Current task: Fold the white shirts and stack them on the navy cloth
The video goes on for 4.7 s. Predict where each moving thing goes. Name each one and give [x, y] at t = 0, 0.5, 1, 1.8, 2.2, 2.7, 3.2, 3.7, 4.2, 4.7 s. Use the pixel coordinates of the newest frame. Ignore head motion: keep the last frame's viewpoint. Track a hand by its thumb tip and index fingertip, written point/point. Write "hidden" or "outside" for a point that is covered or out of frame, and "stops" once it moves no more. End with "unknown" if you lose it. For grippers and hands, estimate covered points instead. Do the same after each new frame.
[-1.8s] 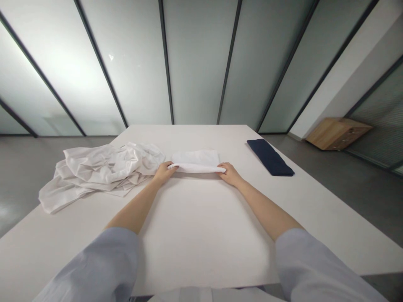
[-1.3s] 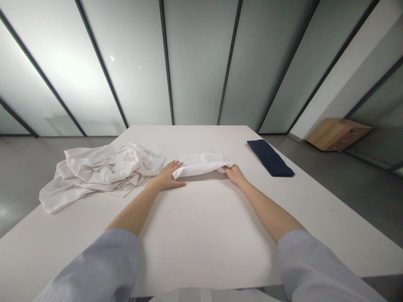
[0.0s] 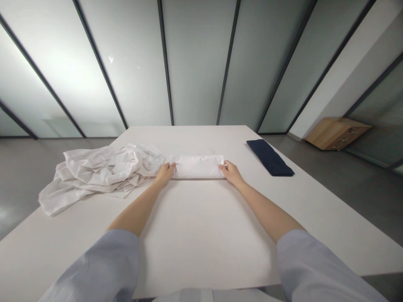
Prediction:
white shirt: [197, 167] [196, 167] [197, 169] [200, 169] [199, 169] [213, 168] [250, 164] [272, 143] [270, 152] [272, 154]
left hand: [175, 164]/[175, 169] [179, 168]/[178, 157] [185, 174]/[184, 165] [176, 170]/[177, 161] [176, 170]/[176, 161] [177, 171]/[176, 162] [178, 173]/[177, 162] [178, 173]/[177, 162] [178, 173]/[178, 163] [180, 174]/[181, 170]
right hand: [219, 166]/[221, 169] [214, 168]/[214, 159] [210, 172]/[211, 168] [211, 169]/[214, 167] [204, 169]/[207, 168] [220, 169]/[221, 167] [254, 161]/[260, 163] [275, 142]/[284, 144] [268, 155]/[274, 150] [219, 170]/[219, 165]

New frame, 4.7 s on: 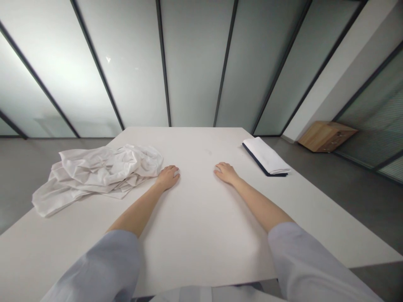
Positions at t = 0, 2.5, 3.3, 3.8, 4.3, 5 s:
white shirt: [115, 163] [136, 141] [197, 167] [200, 167] [206, 179] [200, 173]
left hand: [178, 174]/[179, 170] [142, 124]/[147, 126] [199, 186]/[202, 174] [172, 161]/[169, 157] [193, 168]/[183, 155] [192, 176]/[185, 166]
right hand: [216, 170]/[216, 166] [215, 171]/[214, 168] [222, 163]/[219, 160] [214, 171]/[217, 172] [213, 176]/[209, 169] [208, 179]/[211, 174]

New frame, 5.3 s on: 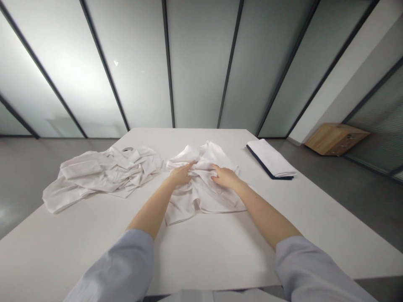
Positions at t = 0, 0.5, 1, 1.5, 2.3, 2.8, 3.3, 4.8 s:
white shirt: [201, 180] [202, 185] [201, 183] [203, 185] [204, 207] [204, 204] [203, 201] [200, 189]
left hand: [190, 178]/[193, 162] [183, 160]/[181, 170] [160, 153]/[153, 147] [190, 176]/[181, 165] [194, 164]/[194, 153] [195, 156]/[190, 144] [197, 169]/[189, 165] [193, 174]/[194, 169]
right hand: [211, 176]/[211, 166] [217, 170]/[221, 173] [240, 156]/[247, 148] [219, 168]/[222, 166] [213, 159]/[213, 151] [211, 142]/[212, 137] [209, 172]/[213, 171] [217, 175]/[216, 169]

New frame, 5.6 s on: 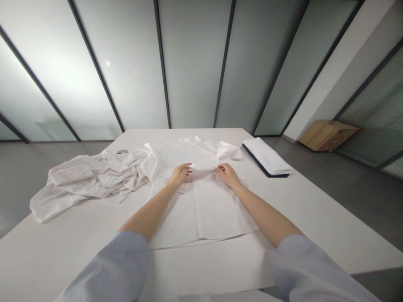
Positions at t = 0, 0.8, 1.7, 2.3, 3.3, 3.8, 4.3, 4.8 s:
left hand: [187, 168]/[193, 166] [178, 166]/[179, 165] unknown
right hand: [218, 169]/[216, 169] [219, 169]/[218, 169] [221, 169]/[219, 168] [220, 170]/[218, 170] [208, 180]/[207, 172] [209, 179]/[208, 172] [211, 174]/[209, 167] [197, 160]/[196, 157]

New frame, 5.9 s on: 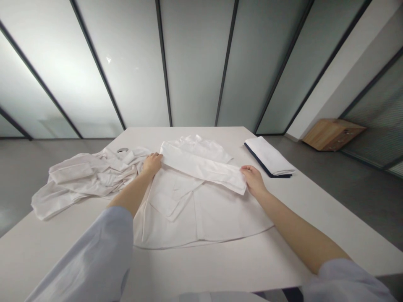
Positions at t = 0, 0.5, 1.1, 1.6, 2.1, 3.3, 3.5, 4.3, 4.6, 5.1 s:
white shirt: [198, 190] [199, 190] [199, 190] [200, 190] [200, 190] [199, 213] [199, 218] [197, 215] stops
left hand: [158, 162]/[162, 159] [186, 168]/[184, 161] [190, 181]/[187, 165] [185, 176]/[191, 169] [183, 171]/[180, 163] [187, 170]/[183, 163] [187, 179]/[182, 172] [185, 161]/[182, 165] [184, 159]/[185, 159] [182, 160]/[181, 155]
right hand: [240, 170]/[241, 169] [235, 177]/[237, 174] [231, 175]/[232, 173] [235, 180]/[232, 176] [218, 172]/[217, 170] [203, 172]/[206, 165] [203, 180]/[206, 172] [203, 164]/[205, 164] [209, 159]/[208, 157] [207, 159]/[208, 150]

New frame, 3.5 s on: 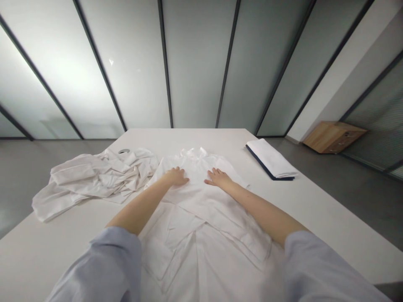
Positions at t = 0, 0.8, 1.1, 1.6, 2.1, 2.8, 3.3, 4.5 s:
white shirt: [200, 221] [198, 218] [199, 217] [199, 217] [200, 218] [198, 218] [199, 202] [197, 175]
left hand: [188, 181]/[183, 174] [186, 162]/[184, 167] [186, 160]/[186, 160] [184, 161]/[183, 157] [185, 163]/[181, 156] [199, 181]/[189, 176] [196, 171]/[192, 163] [191, 174]/[188, 171]
right hand: [205, 182]/[207, 174] [205, 165]/[206, 166] [210, 161]/[209, 159] [209, 161]/[210, 151] [209, 164]/[208, 156] [209, 164]/[209, 158] [197, 182]/[200, 172] [204, 183]/[210, 172]

